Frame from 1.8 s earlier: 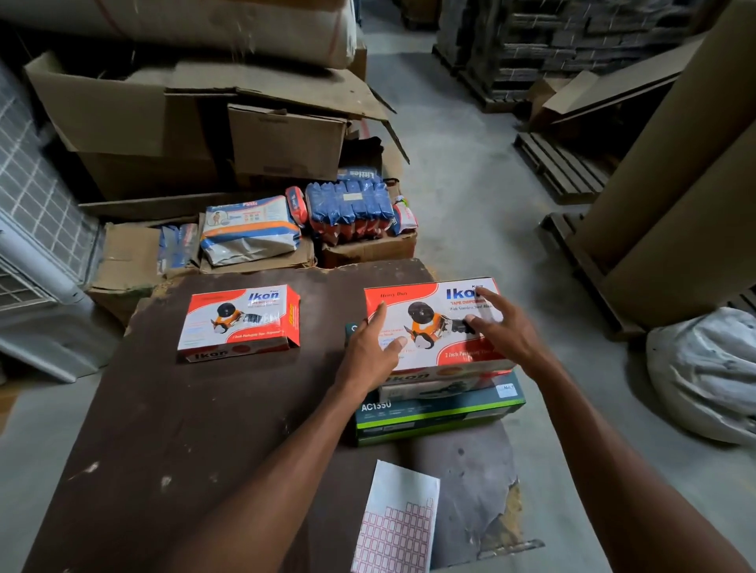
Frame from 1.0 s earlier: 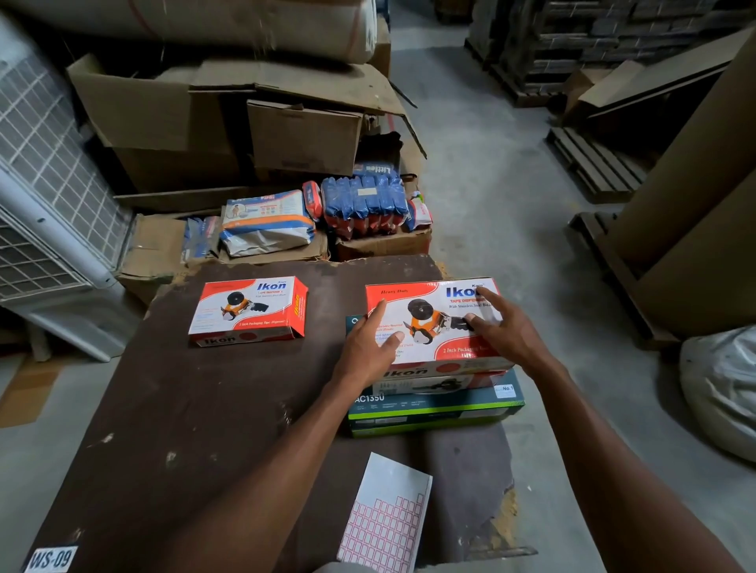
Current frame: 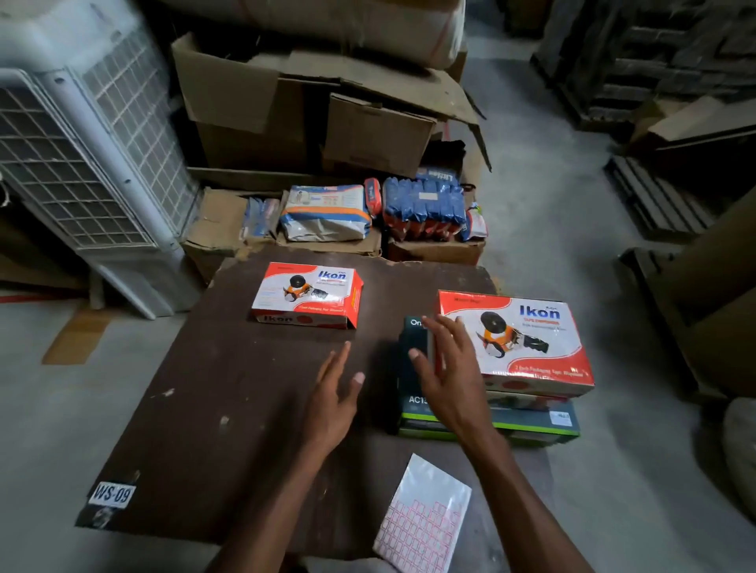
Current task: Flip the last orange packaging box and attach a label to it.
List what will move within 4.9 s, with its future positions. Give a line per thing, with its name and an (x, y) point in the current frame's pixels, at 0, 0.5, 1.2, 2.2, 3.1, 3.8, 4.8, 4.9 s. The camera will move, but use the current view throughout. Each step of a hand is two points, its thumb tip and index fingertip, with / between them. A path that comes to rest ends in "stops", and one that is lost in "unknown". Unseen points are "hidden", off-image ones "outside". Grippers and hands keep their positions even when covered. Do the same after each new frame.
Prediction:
orange and white Ikon tape dispenser box: (307, 294) (307, 294) (307, 294) (278, 318) (278, 338) (272, 348) stops
left hand: (361, 373)/(348, 340) (274, 390)/(260, 366) (305, 313)/(293, 294) (287, 356)/(264, 327) (244, 358)/(242, 314) (257, 351)/(256, 296) (263, 346)/(275, 317) (268, 347)/(278, 318)
right hand: (414, 351)/(426, 320) (301, 373)/(309, 341) (317, 284)/(323, 265) (298, 328)/(301, 312) (300, 295)/(308, 322) (273, 330)/(282, 320) (273, 347)/(280, 315) (279, 349)/(279, 316)

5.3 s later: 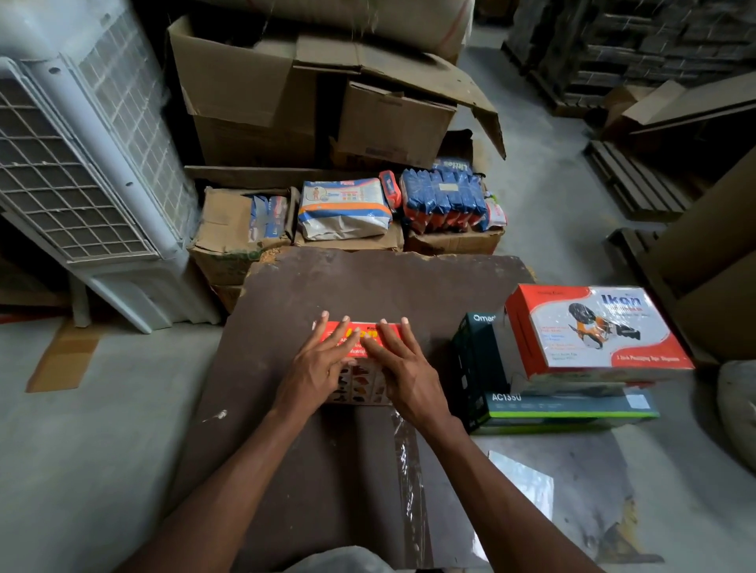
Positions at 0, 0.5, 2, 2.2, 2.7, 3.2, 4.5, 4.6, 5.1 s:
sheet of red-bordered labels: (520, 499) (515, 514) (489, 516) stops
right hand: (380, 367)/(369, 331) (519, 473)/(511, 461) (486, 496)/(470, 484) (487, 500)/(473, 486) (510, 476)/(505, 468) (511, 480)/(503, 469) (515, 486)/(502, 476) (517, 485)/(502, 476) (506, 477)/(501, 472)

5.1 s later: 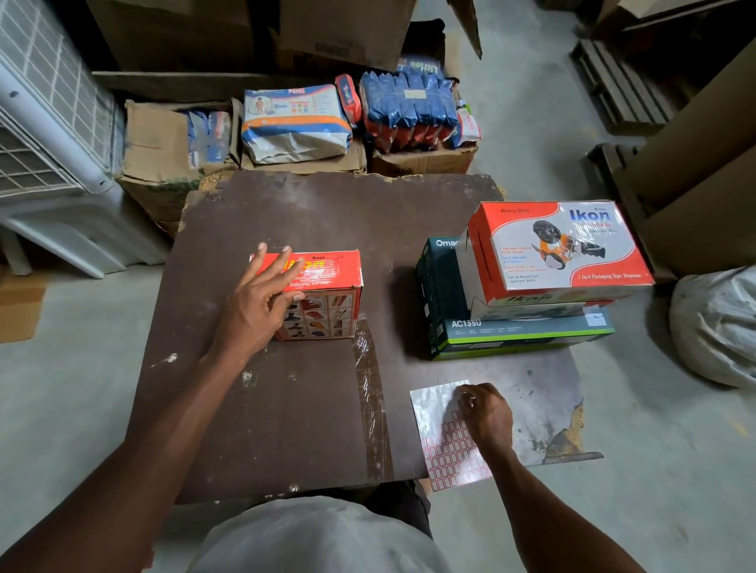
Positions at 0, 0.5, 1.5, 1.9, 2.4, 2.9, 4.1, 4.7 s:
sheet of red-bordered labels: (451, 434) (452, 435) (453, 434) (454, 436) (453, 437) (462, 443) (437, 423) (433, 421)
right hand: (466, 398)/(462, 394) (472, 403)/(462, 394) (485, 396)/(470, 385) (476, 397)/(469, 392) (472, 399)/(459, 394) (477, 408)/(455, 395) (460, 398)/(457, 396) (459, 387)/(463, 395)

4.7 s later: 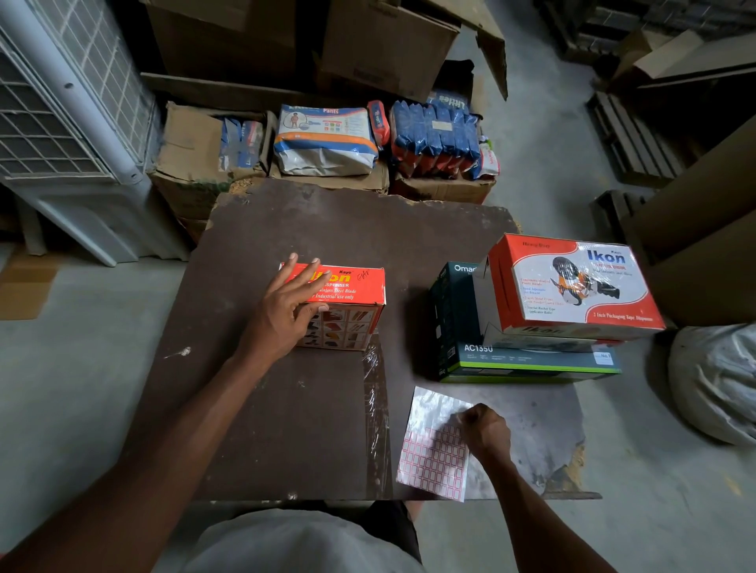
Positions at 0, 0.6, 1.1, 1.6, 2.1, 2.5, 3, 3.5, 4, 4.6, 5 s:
small label sticker: hidden (429, 362) (399, 342) (368, 321) (334, 298) (338, 296) hidden hidden hidden (334, 304) (337, 319)
left hand: (318, 304)/(325, 267) (322, 300)/(326, 266) (318, 299)/(325, 270) (317, 298)/(326, 269) (317, 303)/(325, 268) (332, 296)/(327, 265) (323, 302)/(326, 267) (320, 304)/(327, 267) (310, 302)/(326, 268) (314, 293)/(305, 255) (317, 318)/(291, 296)
right hand: (464, 411)/(467, 420) (433, 361)/(427, 369) (355, 295)/(361, 300) (340, 303)/(344, 299) (344, 311)/(341, 299) (349, 313)/(343, 307) (336, 301)/(340, 293) (344, 302)/(344, 289) (338, 301)/(336, 293) (349, 282)/(365, 268) (345, 293)/(352, 272)

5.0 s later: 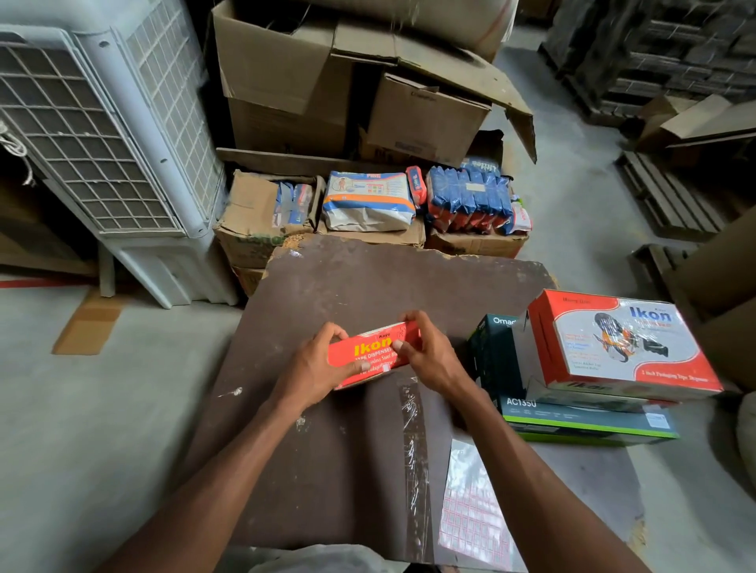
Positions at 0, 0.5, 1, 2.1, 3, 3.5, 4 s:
orange and white Ikon tape dispenser box: (373, 353) (382, 358) (386, 387) (395, 343) (669, 314) (671, 327) (666, 327)
left hand: (367, 364)/(344, 342) (380, 374)/(372, 349) (357, 377)/(348, 354) (360, 348)/(341, 310) (611, 306)/(591, 260) (625, 317)/(602, 277) (620, 310)/(602, 279)
right hand: (393, 341)/(400, 322) (384, 343)/(406, 328) (413, 390)/(421, 359) (429, 337)/(434, 306) (717, 302)/(722, 270) (712, 314)/(711, 286) (719, 312)/(706, 287)

